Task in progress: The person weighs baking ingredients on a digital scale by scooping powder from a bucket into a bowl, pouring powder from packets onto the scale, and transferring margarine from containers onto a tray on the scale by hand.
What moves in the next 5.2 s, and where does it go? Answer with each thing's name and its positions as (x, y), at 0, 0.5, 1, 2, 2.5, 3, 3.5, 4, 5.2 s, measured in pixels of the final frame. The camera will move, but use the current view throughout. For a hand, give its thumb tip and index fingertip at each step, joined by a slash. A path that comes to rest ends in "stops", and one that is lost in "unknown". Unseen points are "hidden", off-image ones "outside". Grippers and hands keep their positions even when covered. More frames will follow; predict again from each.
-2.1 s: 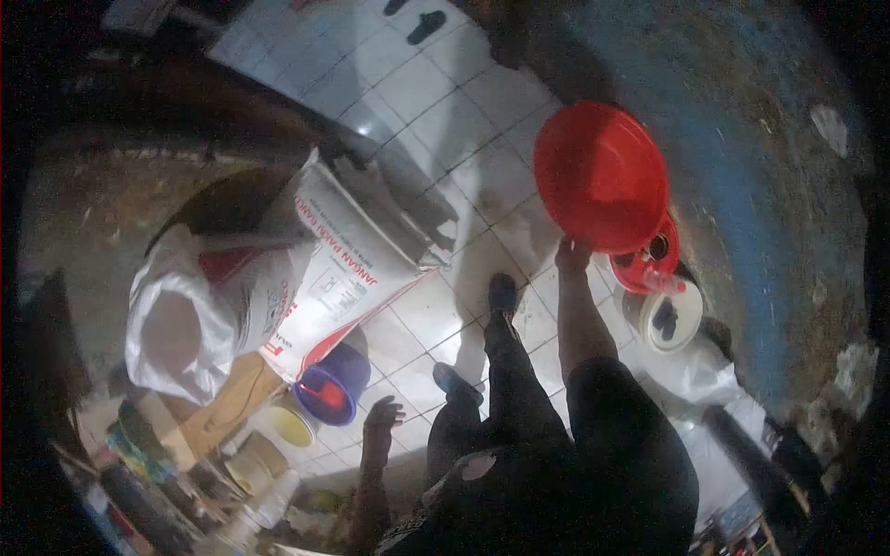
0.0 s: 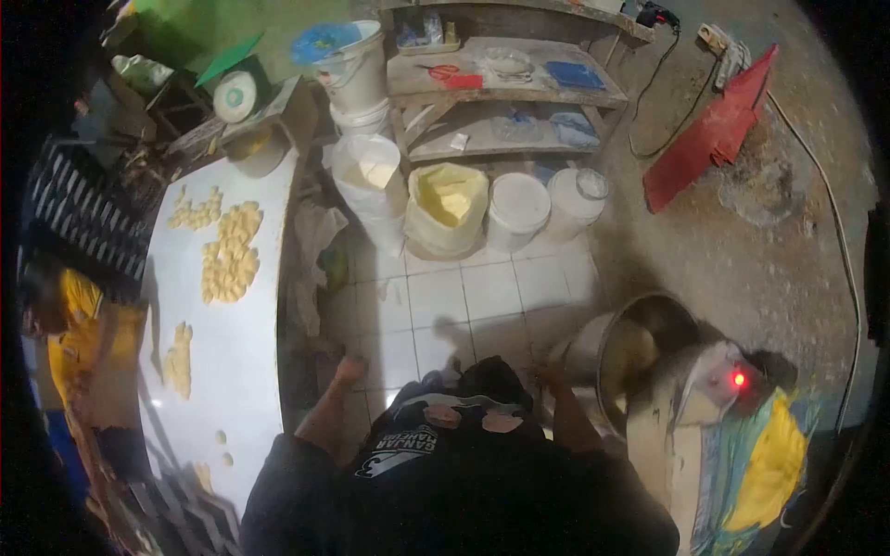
left hand: (366, 371)/(364, 366) (425, 236)/(429, 238) (410, 247)/(413, 251) (481, 73)/(473, 58) (487, 76)/(479, 65) (488, 79)/(480, 69) stops
right hand: (534, 364)/(532, 361) (534, 163)/(538, 154) (503, 79)/(506, 67) (567, 203)/(565, 200) (534, 214)/(534, 215) (537, 217)/(544, 219) (535, 221)/(543, 224) (557, 220)/(560, 221) (570, 209)/(572, 212)

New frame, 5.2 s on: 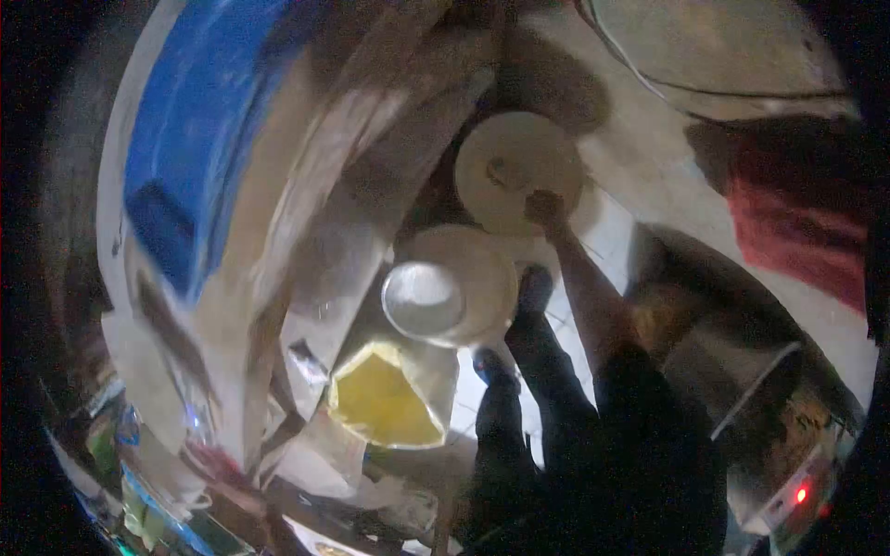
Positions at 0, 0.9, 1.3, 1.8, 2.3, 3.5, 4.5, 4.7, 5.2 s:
flour scoop: (509, 174) (490, 160) (519, 152) (514, 166) (515, 151) (574, 161) (106, 334) (108, 313) (110, 313)
left hand: (204, 461)/(183, 435) (224, 394)/(201, 384) (225, 393)/(202, 385) (222, 399)/(199, 392) (219, 403)/(195, 398) (194, 490)/(164, 485) stops
right hand: (529, 204)/(534, 198) (504, 161)/(511, 153) (520, 164)/(530, 155) (501, 194)/(508, 179) (503, 169)/(515, 152) (630, 172)/(623, 150) (45, 359)/(45, 334) (44, 331)/(48, 309) (44, 332)/(46, 303)

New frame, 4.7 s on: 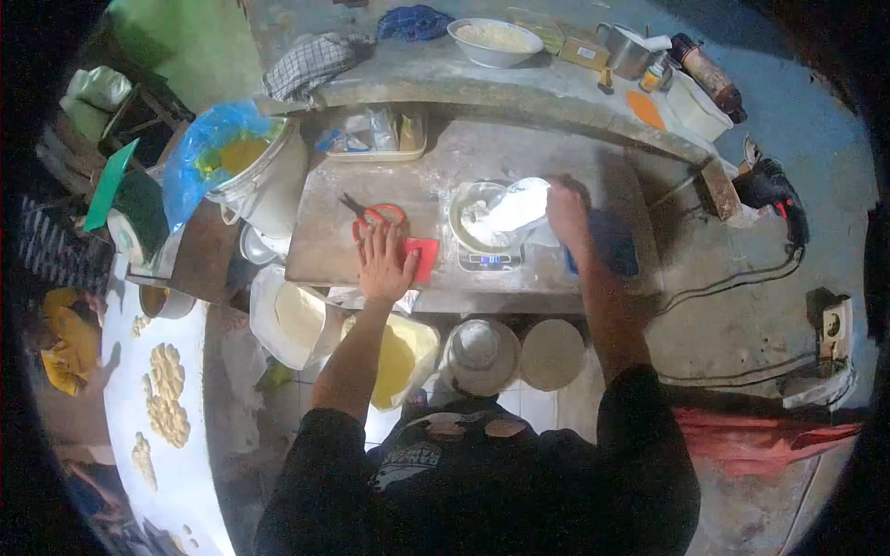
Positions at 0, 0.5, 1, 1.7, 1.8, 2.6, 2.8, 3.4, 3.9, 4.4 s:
flour scoop: (519, 206) (519, 207) (526, 203) (528, 205) (533, 207) (542, 207) (551, 209) (556, 208) (547, 214) (578, 340)
right hand: (551, 192)/(549, 187) (553, 194)/(552, 187) (559, 200)/(558, 195) (562, 198)/(562, 189) (565, 199)/(566, 189) (574, 216)/(575, 208) (578, 220)/(580, 213) (580, 221)/(583, 213) (570, 229)/(572, 230) (590, 357)/(590, 351)

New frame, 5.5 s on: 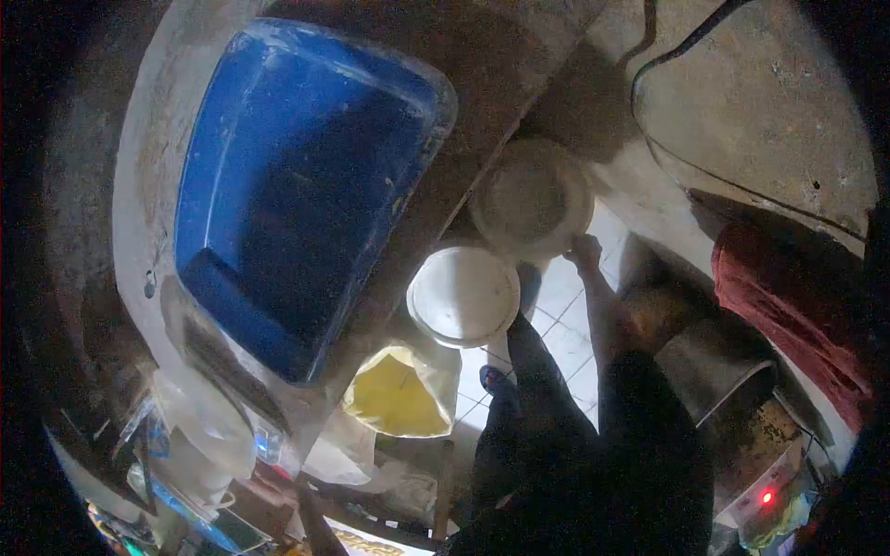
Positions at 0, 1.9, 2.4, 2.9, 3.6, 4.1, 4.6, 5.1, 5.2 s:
translucent plastic weighing bowl: (202, 424) (607, 461) (645, 452) (632, 424) (629, 445) outside outside (196, 434) (205, 422)
white bucket lid: (531, 199) (534, 221) stops
small flour-dusted round container: (528, 195) (543, 174) stops
left hand: (249, 455)/(225, 444) (463, 519)/(443, 521) (507, 504)/(487, 502) (516, 508)/(507, 505) (554, 541)/(537, 538) outside outside outside outside
right hand: (564, 242)/(569, 239) (618, 476)/(620, 468) (651, 467)/(650, 464) (637, 432)/(638, 431) (630, 464)/(634, 460) outside outside (183, 445)/(175, 409) (188, 431)/(186, 392)

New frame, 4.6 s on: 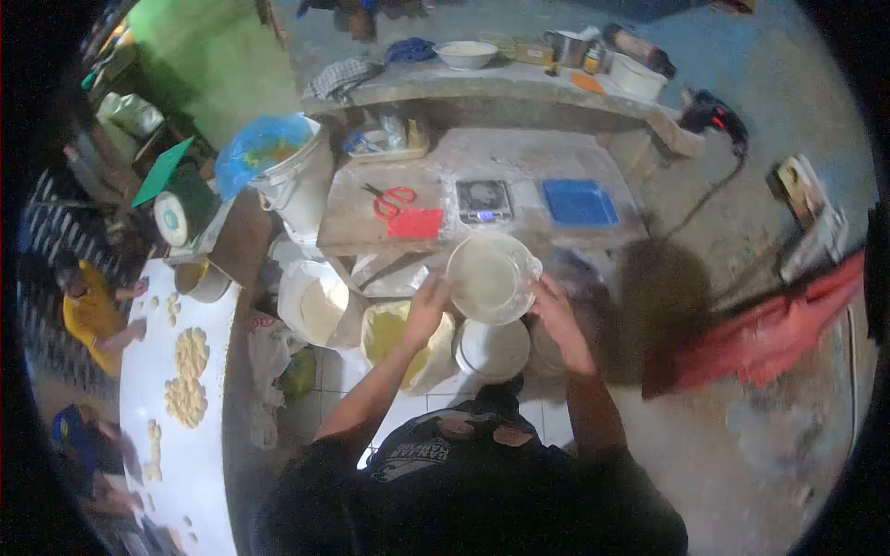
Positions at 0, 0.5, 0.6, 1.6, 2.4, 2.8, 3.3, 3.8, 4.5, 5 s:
translucent plastic weighing bowl: (491, 277) (487, 182) (482, 187) stops
gold foil packet: (416, 133) (416, 133) (416, 133) (416, 134) (443, 213) (514, 166) (529, 165) (528, 166) (532, 159) (529, 158)
left hand: (446, 283)/(448, 270) (399, 261)/(390, 255) (389, 259)/(380, 256) (419, 130)/(413, 130) (421, 204)/(423, 213) (425, 260)/(415, 245) (388, 422)/(389, 426) (479, 241)/(487, 240) (510, 162)/(524, 159) (501, 173)/(521, 164)
right hand: (532, 282)/(529, 273) (516, 177)/(511, 176) (509, 180)/(507, 182) (570, 310)/(567, 308) (465, 220)/(437, 227) (529, 173)/(527, 171) (533, 172)/(557, 161) (539, 169)/(547, 165) (538, 170)/(549, 161) (535, 167)/(548, 157)

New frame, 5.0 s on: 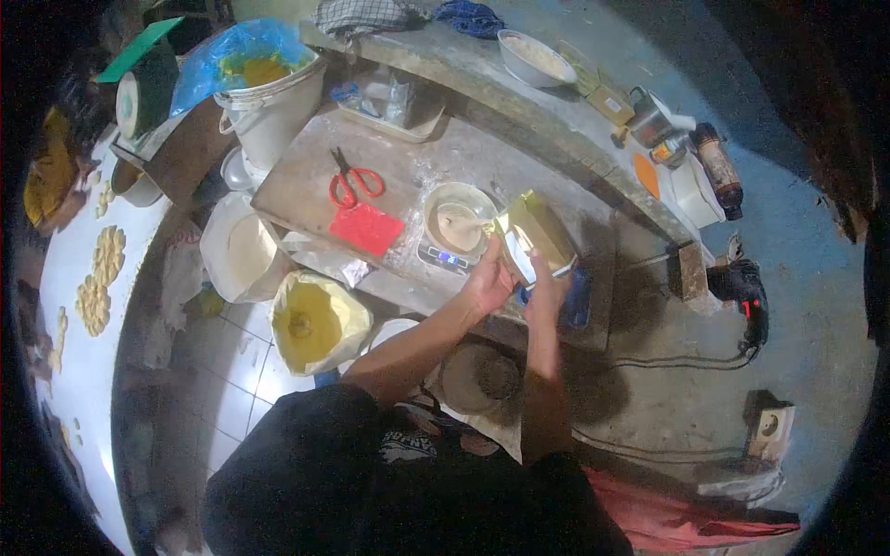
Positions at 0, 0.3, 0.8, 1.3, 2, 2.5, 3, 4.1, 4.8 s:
left hand: (492, 234)/(522, 233) (489, 234)/(523, 231) (490, 305)/(504, 308) (304, 373)/(305, 370) (290, 371)/(294, 373) (292, 372)/(295, 377) stops
right hand: (535, 253)/(557, 243) (533, 253)/(561, 244) (542, 255)/(570, 250) (534, 253)/(573, 255) (535, 261)/(575, 265) (523, 258)/(565, 258) (520, 255)/(559, 251) (531, 255)/(566, 255) (531, 255)/(571, 253)

